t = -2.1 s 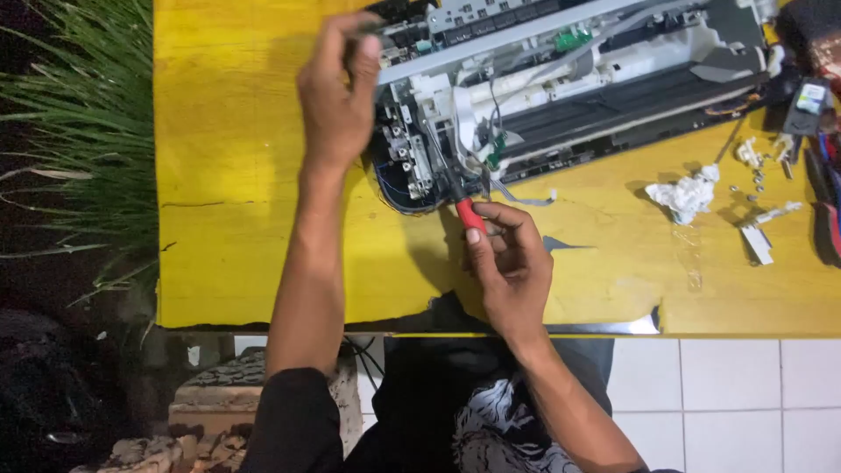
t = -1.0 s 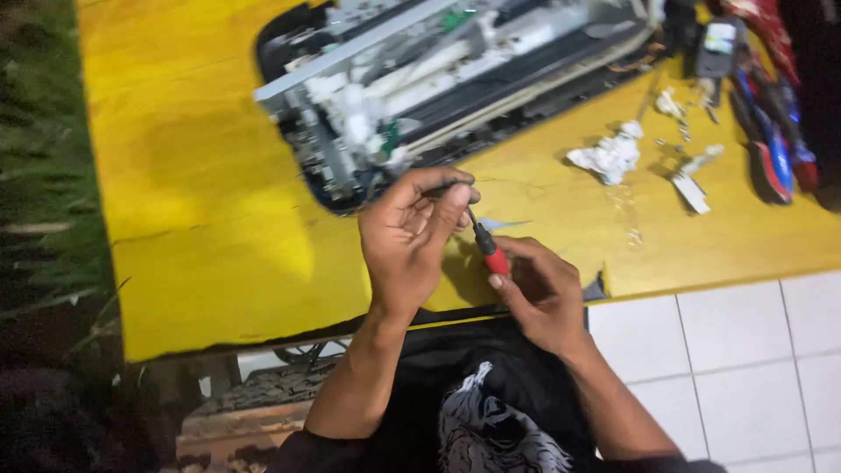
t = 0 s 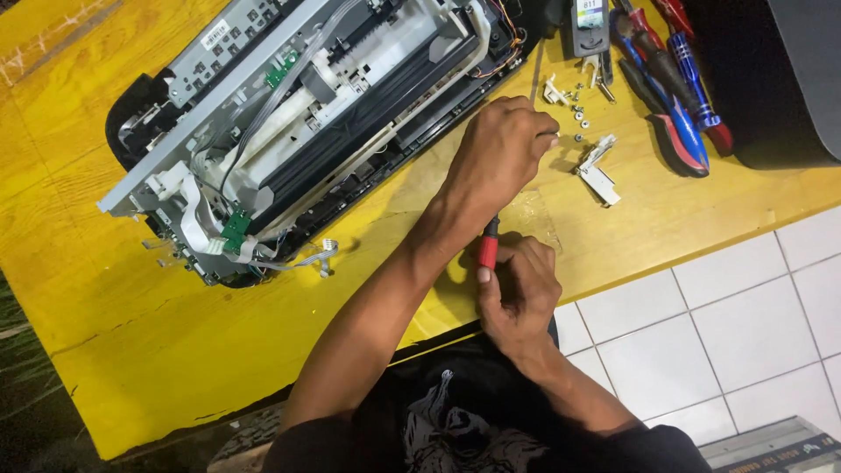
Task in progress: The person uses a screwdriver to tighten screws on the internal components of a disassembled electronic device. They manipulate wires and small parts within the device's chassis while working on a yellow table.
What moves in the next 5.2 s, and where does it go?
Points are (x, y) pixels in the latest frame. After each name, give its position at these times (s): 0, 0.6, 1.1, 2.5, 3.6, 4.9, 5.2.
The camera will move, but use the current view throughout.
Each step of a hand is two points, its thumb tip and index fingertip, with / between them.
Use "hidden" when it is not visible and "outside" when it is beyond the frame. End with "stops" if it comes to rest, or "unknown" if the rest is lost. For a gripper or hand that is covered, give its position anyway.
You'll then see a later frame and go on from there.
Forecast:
red-handled screwdriver: (489, 243) (485, 245) (480, 261) hidden (450, 240) (114, 292) (118, 287)
crumpled white tissue: (509, 168) (509, 168) (509, 168) (522, 129) (605, 179) stops
left hand: (546, 138)/(556, 136) (544, 147)/(552, 127) (508, 187)/(510, 144) (494, 159)/(534, 152) (635, 270)/(682, 194) (172, 269)/(140, 262) (172, 262)/(134, 254)
right hand: (481, 269)/(483, 260) (478, 268)/(479, 264) (477, 284)/(480, 276) (454, 276)/(468, 274) (471, 306)/(500, 289) (97, 262)/(109, 269) (94, 259)/(109, 264)

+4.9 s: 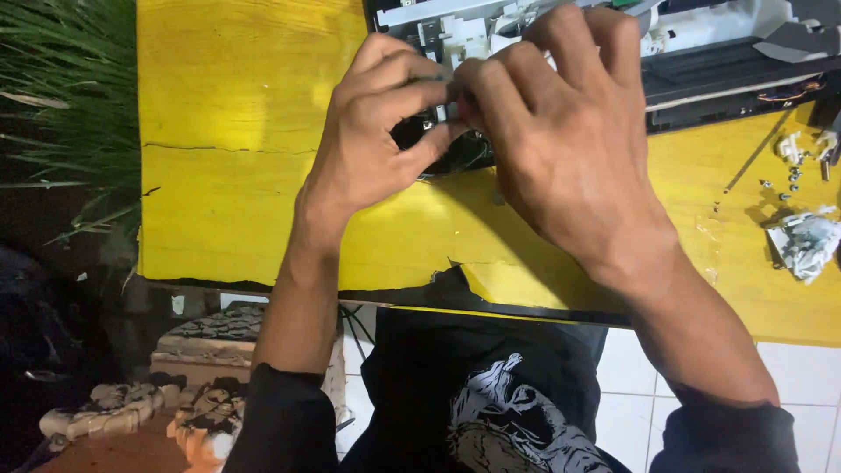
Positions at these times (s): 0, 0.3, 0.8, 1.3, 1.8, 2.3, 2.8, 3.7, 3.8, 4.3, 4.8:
red-handled screwdriver: (463, 108) (449, 106) (451, 98) (452, 92) (445, 88) hidden hidden hidden hidden (460, 87) (447, 91)
left hand: (470, 118)/(457, 94) (462, 112)/(445, 84) (465, 101)/(449, 81) (461, 104)/(447, 81) (452, 101)/(439, 79) (442, 113)/(456, 91) (475, 113)/(428, 109) (454, 116)/(425, 80) (458, 119)/(432, 84) (440, 106)/(438, 81) (447, 108)/(429, 60)
right hand: (480, 69)/(484, 81) (460, 64)/(462, 77) (454, 63)/(458, 62) (453, 59)/(460, 58) (450, 67)/(451, 59) (423, 98)/(448, 74) (450, 75)/(433, 89) (472, 83)/(451, 100) (451, 87)/(449, 94) (413, 106)/(462, 68) (414, 110)/(447, 82)

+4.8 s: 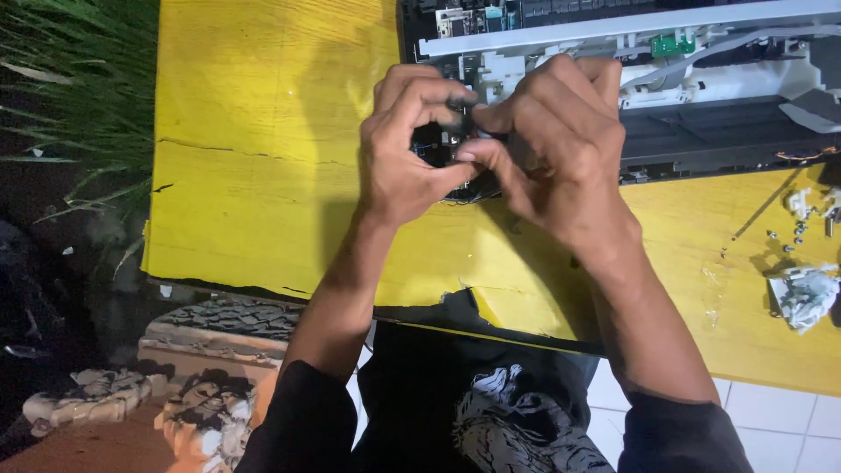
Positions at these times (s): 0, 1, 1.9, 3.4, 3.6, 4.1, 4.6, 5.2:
red-handled screwdriver: (484, 134) (488, 143) (495, 149) (489, 157) (493, 149) (490, 147) (487, 145) (494, 139)
left hand: (475, 141)/(465, 96) (471, 144)/(490, 100) (505, 172)/(472, 118) (496, 158)/(480, 85) (487, 145)/(493, 95) (473, 154)/(480, 85) (512, 160)/(487, 113) (515, 164)/(475, 119)
right hand: (451, 151)/(484, 123) (458, 166)/(496, 134) (478, 180)/(477, 110) (472, 175)/(458, 123) (461, 177)/(499, 132) (495, 158)/(459, 141) (476, 151)/(469, 122) (483, 150)/(483, 122)

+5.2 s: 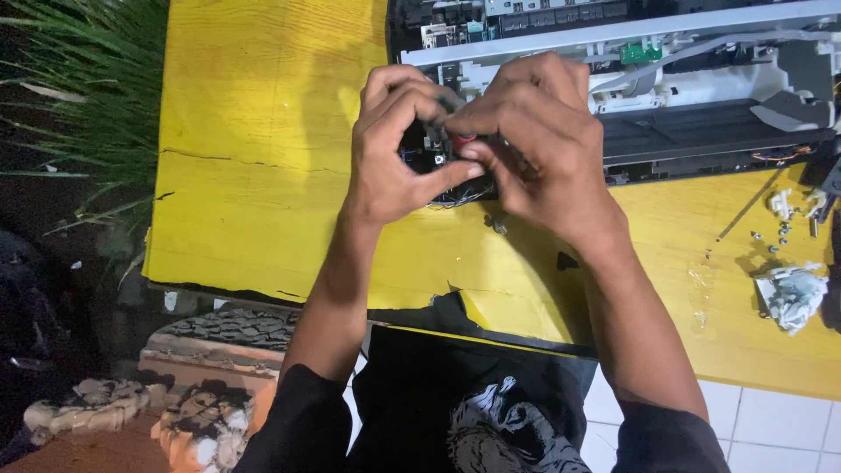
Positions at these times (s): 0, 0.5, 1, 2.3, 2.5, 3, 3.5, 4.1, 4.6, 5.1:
red-handled screwdriver: (463, 138) (462, 138) hidden (464, 130) (466, 131) (519, 114) (568, 96) (589, 100) outside outside
left hand: (487, 164)/(450, 123) (474, 147)/(437, 104) (479, 146)/(446, 83) (457, 158)/(448, 66) (459, 148)/(444, 66) (449, 152)/(455, 79) (475, 144)/(465, 117) (484, 137)/(473, 131) (675, 259)/(687, 246) (744, 247)/(762, 240)
right hand: (452, 149)/(453, 124) (441, 163)/(465, 125) (437, 167)/(450, 142) (464, 134)/(461, 87) (470, 137)/(460, 93) (527, 108)/(540, 81) (615, 94)/(630, 63) (656, 95)/(686, 50) outside outside

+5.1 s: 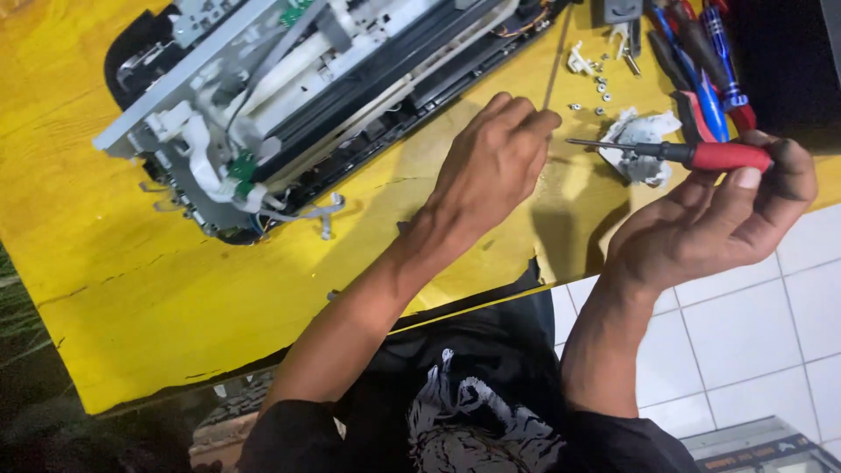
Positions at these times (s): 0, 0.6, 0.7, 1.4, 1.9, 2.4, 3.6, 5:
red-handled screwdriver: (686, 154) (688, 138) (685, 136) (552, 147) (71, 152) (9, 156) (74, 174) (75, 169)
left hand: (542, 136)/(553, 121) (553, 118)/(568, 99) (555, 121)/(571, 98) (446, 231)/(446, 227) (57, 172)/(84, 137) (78, 165)/(50, 144) (126, 163)/(113, 164) (130, 166)/(115, 156)
right hand: (754, 173)/(786, 148) (749, 164)/(783, 141) (746, 162)/(777, 139) (604, 181)/(600, 158) (66, 134)/(93, 104) outside (42, 184)/(61, 158) (44, 181)/(67, 152)

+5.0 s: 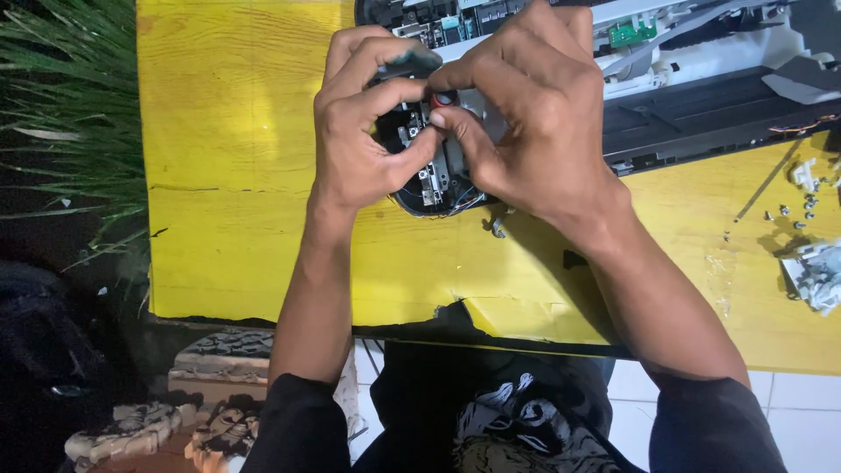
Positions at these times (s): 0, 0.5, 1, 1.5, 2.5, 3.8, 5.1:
red-handled screwdriver: (442, 100) (439, 99) (439, 98) (434, 98) (432, 116) hidden (444, 128)
left hand: (437, 108)/(436, 94) (437, 108)/(436, 97) (433, 111)/(434, 96) (430, 115)/(439, 72) (436, 122)/(443, 76) (449, 143)/(435, 54) (468, 131)/(436, 71)
right hand: (421, 102)/(432, 79) (415, 104)/(432, 79) (416, 104)/(433, 76) (405, 129)/(436, 84) (405, 140)/(443, 110) (454, 111)/(424, 133) (415, 165)/(436, 105)

